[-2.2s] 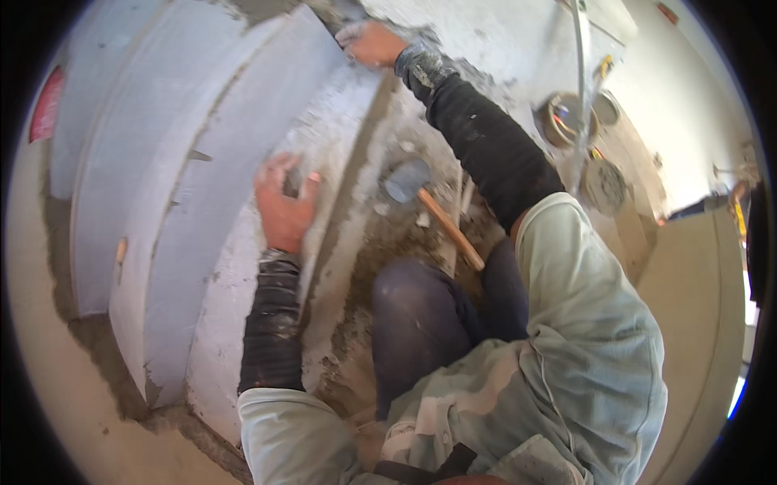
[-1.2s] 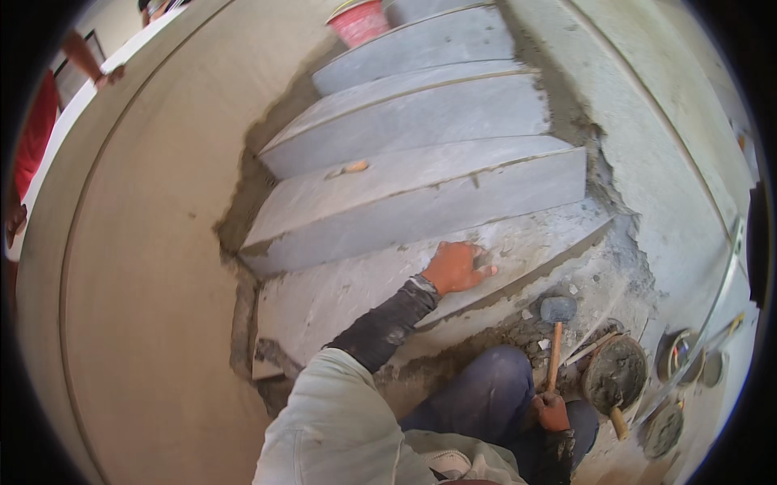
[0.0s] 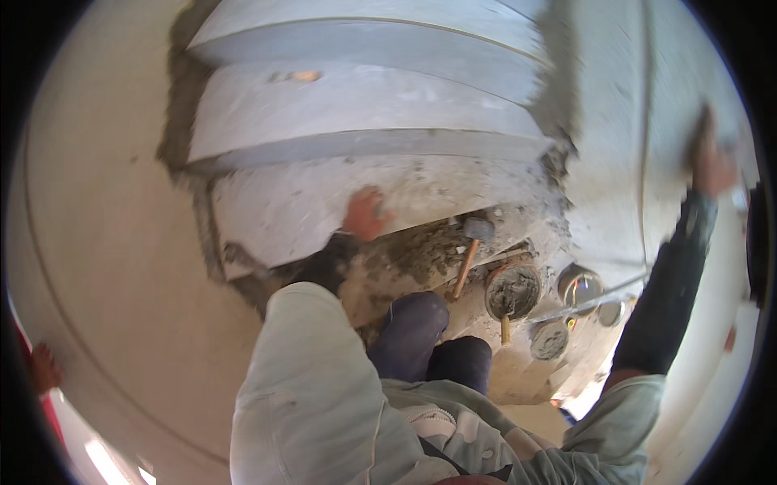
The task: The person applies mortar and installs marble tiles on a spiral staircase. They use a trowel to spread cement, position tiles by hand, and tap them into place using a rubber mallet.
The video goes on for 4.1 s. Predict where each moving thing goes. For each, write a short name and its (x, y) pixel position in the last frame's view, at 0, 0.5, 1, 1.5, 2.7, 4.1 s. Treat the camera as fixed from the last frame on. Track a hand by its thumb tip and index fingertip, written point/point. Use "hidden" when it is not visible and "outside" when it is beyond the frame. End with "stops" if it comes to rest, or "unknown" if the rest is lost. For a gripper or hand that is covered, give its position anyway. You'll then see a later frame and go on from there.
left hand: (393, 216)/(385, 199) (410, 350)/(406, 354) (407, 285)/(402, 284) (402, 314)/(400, 313) unknown

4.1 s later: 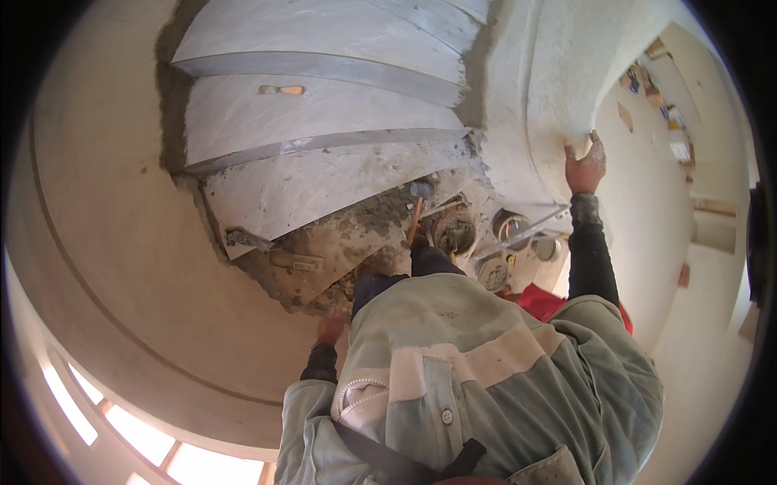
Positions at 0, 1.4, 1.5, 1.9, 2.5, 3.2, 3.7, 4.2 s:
left hand: (350, 319)/(345, 310) (391, 193)/(394, 178) (390, 191)/(393, 177) (388, 190)/(395, 176) (395, 187)/(401, 175) (441, 179)/(442, 177) (471, 172)/(473, 156) (468, 148)/(472, 120)
right hand: (568, 145)/(595, 138) (444, 218)/(446, 215) (449, 218)/(453, 215) (483, 246)/(486, 244) (412, 232)/(413, 233) (408, 231)/(411, 233) (410, 238)/(413, 239) (445, 222)/(446, 224)

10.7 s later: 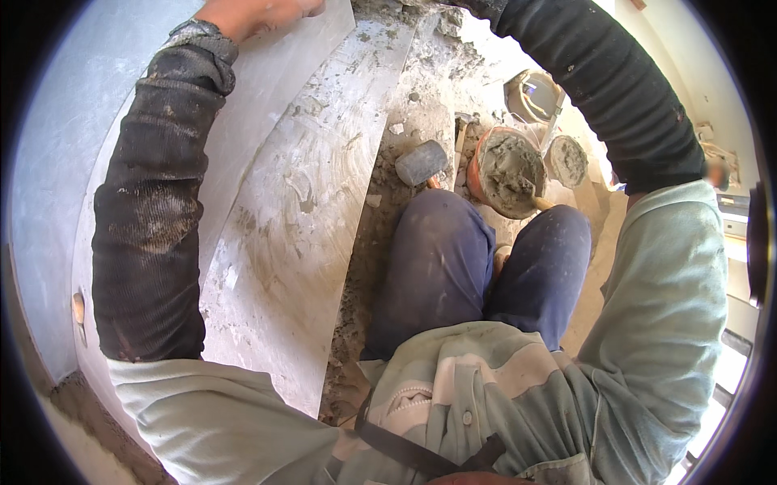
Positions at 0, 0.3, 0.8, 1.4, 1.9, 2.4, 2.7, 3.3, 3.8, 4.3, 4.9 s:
left hand: outside outside outside outside outside outside (295, 1)/outside (301, 6)/outside (300, 4)/outside (303, 1)/outside outside

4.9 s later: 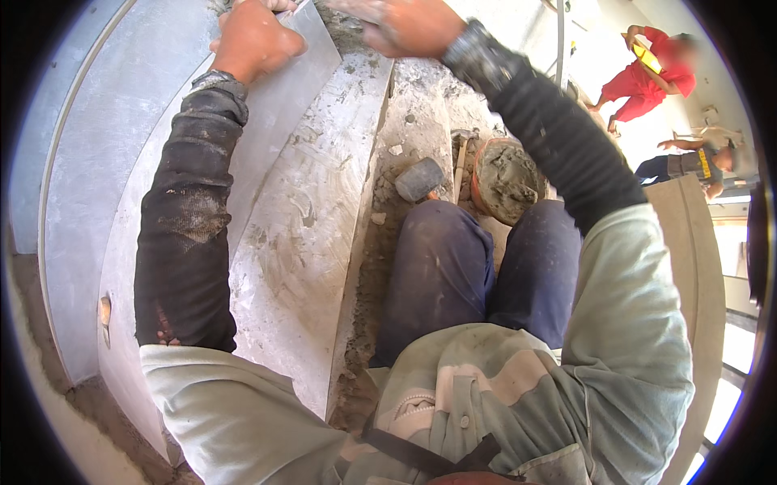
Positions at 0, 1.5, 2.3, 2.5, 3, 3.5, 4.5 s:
left hand: (290, 38)/(287, 9) (272, 28)/(246, 29) (234, 79)/(217, 67) (279, 44)/(272, 25) (292, 34)/(279, 8) (291, 26)/(281, 13) (275, 19)/(267, 3)
right hand: (371, 26)/(356, 11) (453, 156)/(447, 146) (449, 113)/(441, 100) (387, 40)/(377, 26) (321, 8)/outside (319, 9)/(327, 8) outside

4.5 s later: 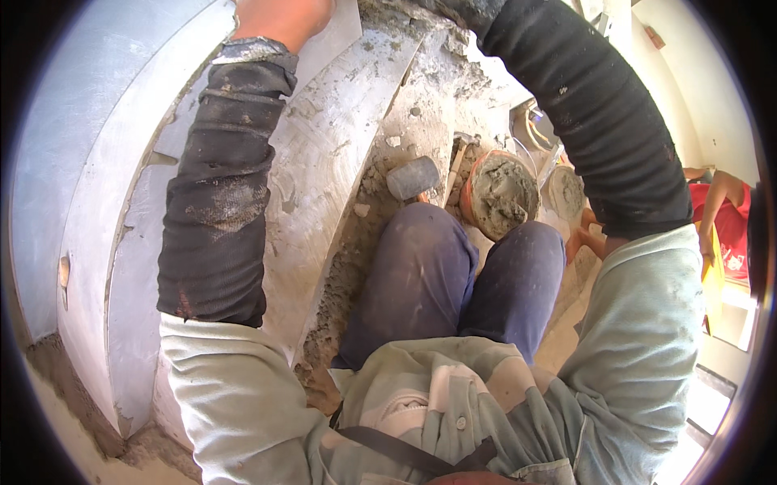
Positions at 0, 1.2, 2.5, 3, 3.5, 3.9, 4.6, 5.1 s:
mortar trowel with wooden handle: hidden hidden hidden hidden (521, 216) (518, 219) (525, 235) (567, 284)
left hand: outside outside (115, 364)/(107, 356) (108, 366)/(104, 360) (260, 339)/(230, 315) (355, 299)/(340, 278) (371, 246)/(350, 224) (356, 239)/(334, 215)
right hand: outside outside (363, 31)/(344, 11) (465, 132)/(470, 128) (575, 219)/(580, 217) (518, 237)/(540, 228) (530, 270)/(538, 260) (561, 315)/(568, 312)

